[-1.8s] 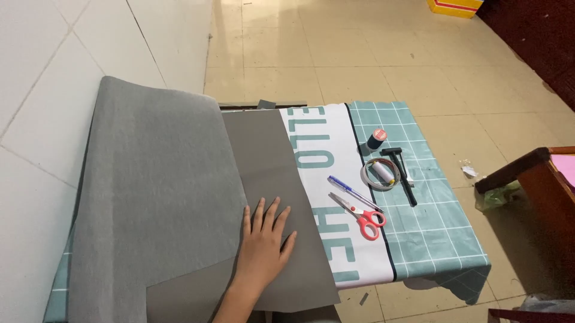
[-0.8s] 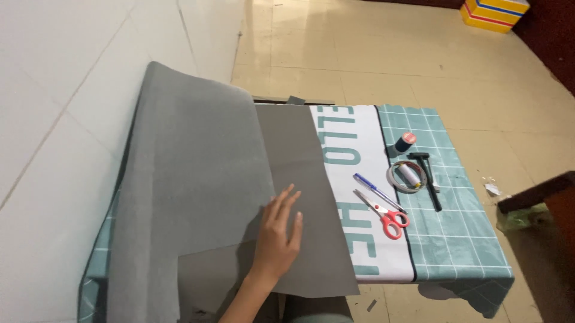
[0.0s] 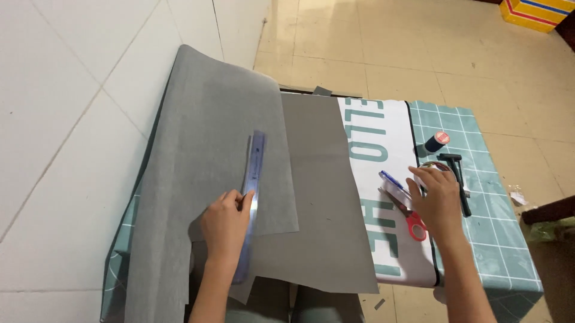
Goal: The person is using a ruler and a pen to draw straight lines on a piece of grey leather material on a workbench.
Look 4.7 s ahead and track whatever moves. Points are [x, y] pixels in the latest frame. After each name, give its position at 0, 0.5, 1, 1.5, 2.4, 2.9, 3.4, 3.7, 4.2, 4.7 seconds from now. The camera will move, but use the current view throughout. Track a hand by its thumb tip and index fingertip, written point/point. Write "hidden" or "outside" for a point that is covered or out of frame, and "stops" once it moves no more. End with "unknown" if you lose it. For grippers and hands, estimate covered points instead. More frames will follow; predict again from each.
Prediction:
blue plastic ruler: [251, 205] [261, 210] [263, 205] [262, 205] [244, 197] [250, 202] [254, 204] [256, 202] [266, 203] [280, 203]
blue ballpoint pen: [402, 188] [399, 186] [412, 193] [436, 207] [440, 221] [437, 222] [439, 219] [381, 218] [343, 236] [360, 234]
folded grey leather sheet: [238, 166] [238, 166] [238, 166] [238, 166] [238, 166] [238, 166] [238, 166] [238, 166] [249, 167] [258, 167]
left hand: [252, 194]/[244, 207] [263, 212]/[263, 194] [266, 216]/[264, 192] [264, 212]/[258, 189] [254, 202]/[238, 192] [256, 196]/[248, 199] [254, 202]/[249, 179] [257, 201]/[251, 178] [268, 203]/[263, 180] [282, 204]/[273, 181]
right hand: [407, 181]/[406, 170] [399, 182]/[399, 182] [408, 191]/[419, 220] [436, 179]/[407, 201] [441, 197]/[414, 211] [438, 196]/[408, 214] [467, 196]/[416, 209] [381, 207]/[360, 199] [329, 234]/[330, 208] [346, 231]/[342, 207]

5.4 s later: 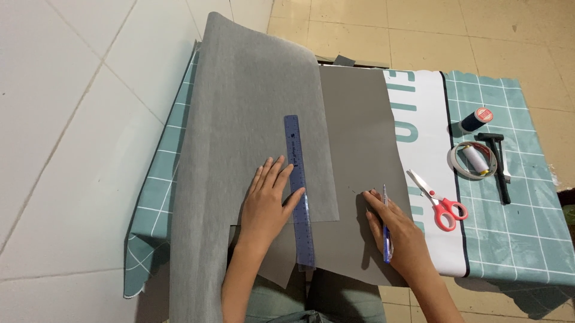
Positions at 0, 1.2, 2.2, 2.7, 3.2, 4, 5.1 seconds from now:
blue ballpoint pen: [385, 223] [386, 225] [324, 183] [323, 184] [325, 185] [334, 187] [336, 121]
right hand: [369, 219]/[365, 193] [372, 219]/[367, 196] [308, 179]/[298, 159] [307, 180]/[297, 161] [308, 180]/[302, 160] [316, 171]/[311, 147] [309, 117]/[315, 132]

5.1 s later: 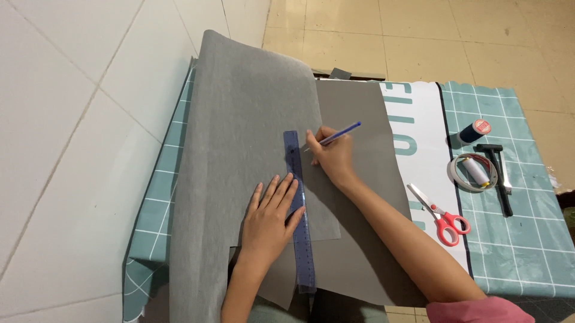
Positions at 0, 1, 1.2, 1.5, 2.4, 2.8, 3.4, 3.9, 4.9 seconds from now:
blue plastic ruler: [299, 206] [288, 207] [287, 207] [269, 214] [323, 188] [324, 183] [247, 197] [261, 184] [241, 199]
blue ballpoint pen: [333, 136] [336, 135] [338, 132] [341, 148] [380, 231] [386, 212] [273, 244] [277, 234] [345, 222]
folded grey leather sheet: [272, 164] [272, 164] [272, 164] [272, 164] [283, 164] stops
left hand: [305, 208]/[297, 182] [290, 208]/[284, 183] [286, 208]/[282, 183] [287, 262]/[280, 217] [212, 230]/[186, 214] [215, 230]/[187, 213] [245, 228]/[238, 196] [259, 234]/[256, 205] [230, 238]/[245, 213]
right hand: [306, 133]/[313, 148] [308, 129]/[313, 144] [309, 126]/[314, 143] [329, 126]/[322, 113] [363, 229]/[367, 203] [376, 225]/[380, 187] [265, 243]/[261, 209] [258, 232]/[260, 206] [335, 218]/[329, 198]

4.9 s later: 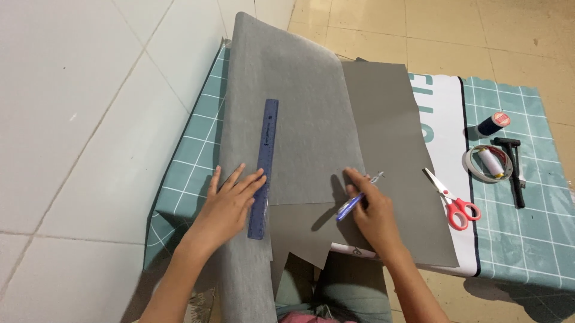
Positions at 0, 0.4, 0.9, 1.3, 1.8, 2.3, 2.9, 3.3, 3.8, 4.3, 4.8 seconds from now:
blue ballpoint pen: [360, 196] [394, 194] [406, 198] [407, 199] [408, 201] [361, 168] [288, 148] [287, 149] [285, 149] [311, 136] [315, 138]
left hand: [251, 200]/[267, 180] [264, 210]/[266, 182] [264, 211]/[263, 184] stops
right hand: [351, 192]/[347, 172] [387, 179]/[377, 163] [400, 180]/[386, 166] [400, 181]/[387, 166] [401, 181]/[388, 166] [339, 151]/[329, 149] [272, 145]/[277, 159] [272, 146]/[275, 159] [264, 146]/[273, 158] [300, 127]/[284, 139] [302, 131]/[283, 135]

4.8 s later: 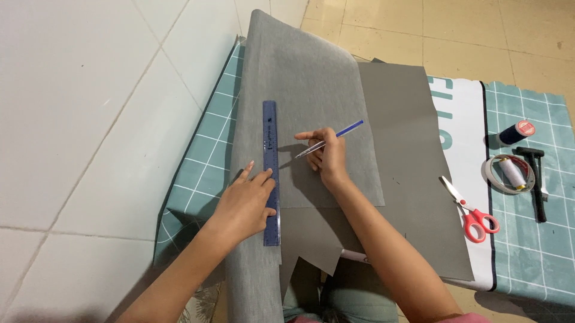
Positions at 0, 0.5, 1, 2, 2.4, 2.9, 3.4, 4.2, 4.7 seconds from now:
blue plastic ruler: [271, 169] [272, 168] [272, 169] [272, 167] [273, 168] [273, 168] [272, 167] [273, 168] [271, 181]
blue ballpoint pen: [330, 139] [303, 134] [299, 134] [292, 169] [301, 189] [303, 186] [297, 149] [315, 191] [434, 188]
left hand: [272, 214]/[272, 186] [274, 213]/[273, 185] [273, 213]/[272, 183] [273, 213]/[272, 181] [264, 209]/[273, 181] [261, 208]/[272, 181] [272, 212]/[272, 182] [266, 212]/[271, 182] [275, 228]/[271, 198]
right hand: [317, 132]/[297, 135] [281, 131]/[288, 141] [283, 131]/[288, 146] [276, 163]/[285, 171] [281, 182]/[294, 195] [282, 186]/[295, 198] [276, 157]/[289, 166] [288, 186]/[295, 195] [433, 156]/[423, 129]

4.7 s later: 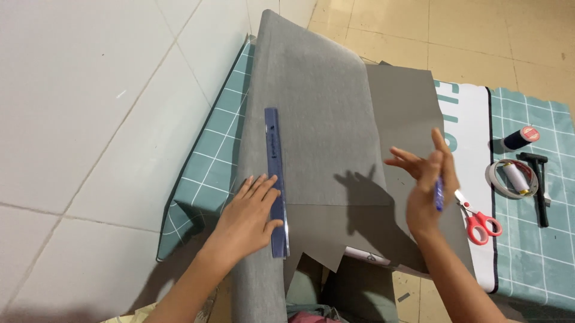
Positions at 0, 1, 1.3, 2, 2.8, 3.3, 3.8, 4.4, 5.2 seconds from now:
blue plastic ruler: [277, 178] [313, 195] [367, 167] [378, 164] [345, 157] [345, 211] [346, 215] [355, 218] [353, 205]
blue ballpoint pen: [438, 188] [384, 251] [460, 212] [474, 179] [434, 167] [440, 224] [446, 227] [456, 233] [448, 220]
left hand: [280, 224]/[277, 194] [267, 183]/[269, 160] [273, 187]/[277, 171] [268, 184]/[284, 173] [292, 184]/[295, 168] [309, 244]/[307, 214] [290, 234]/[275, 203] [259, 186]/[243, 156] [320, 237]/[315, 207]
right hand: [439, 157]/[430, 130] [377, 251]/[366, 224] [438, 205]/[432, 195] [454, 173]/[445, 168] [414, 163]/[405, 156] [423, 220]/[408, 208] [421, 224]/[412, 209] [427, 234]/[422, 215] [421, 219]/[417, 200]

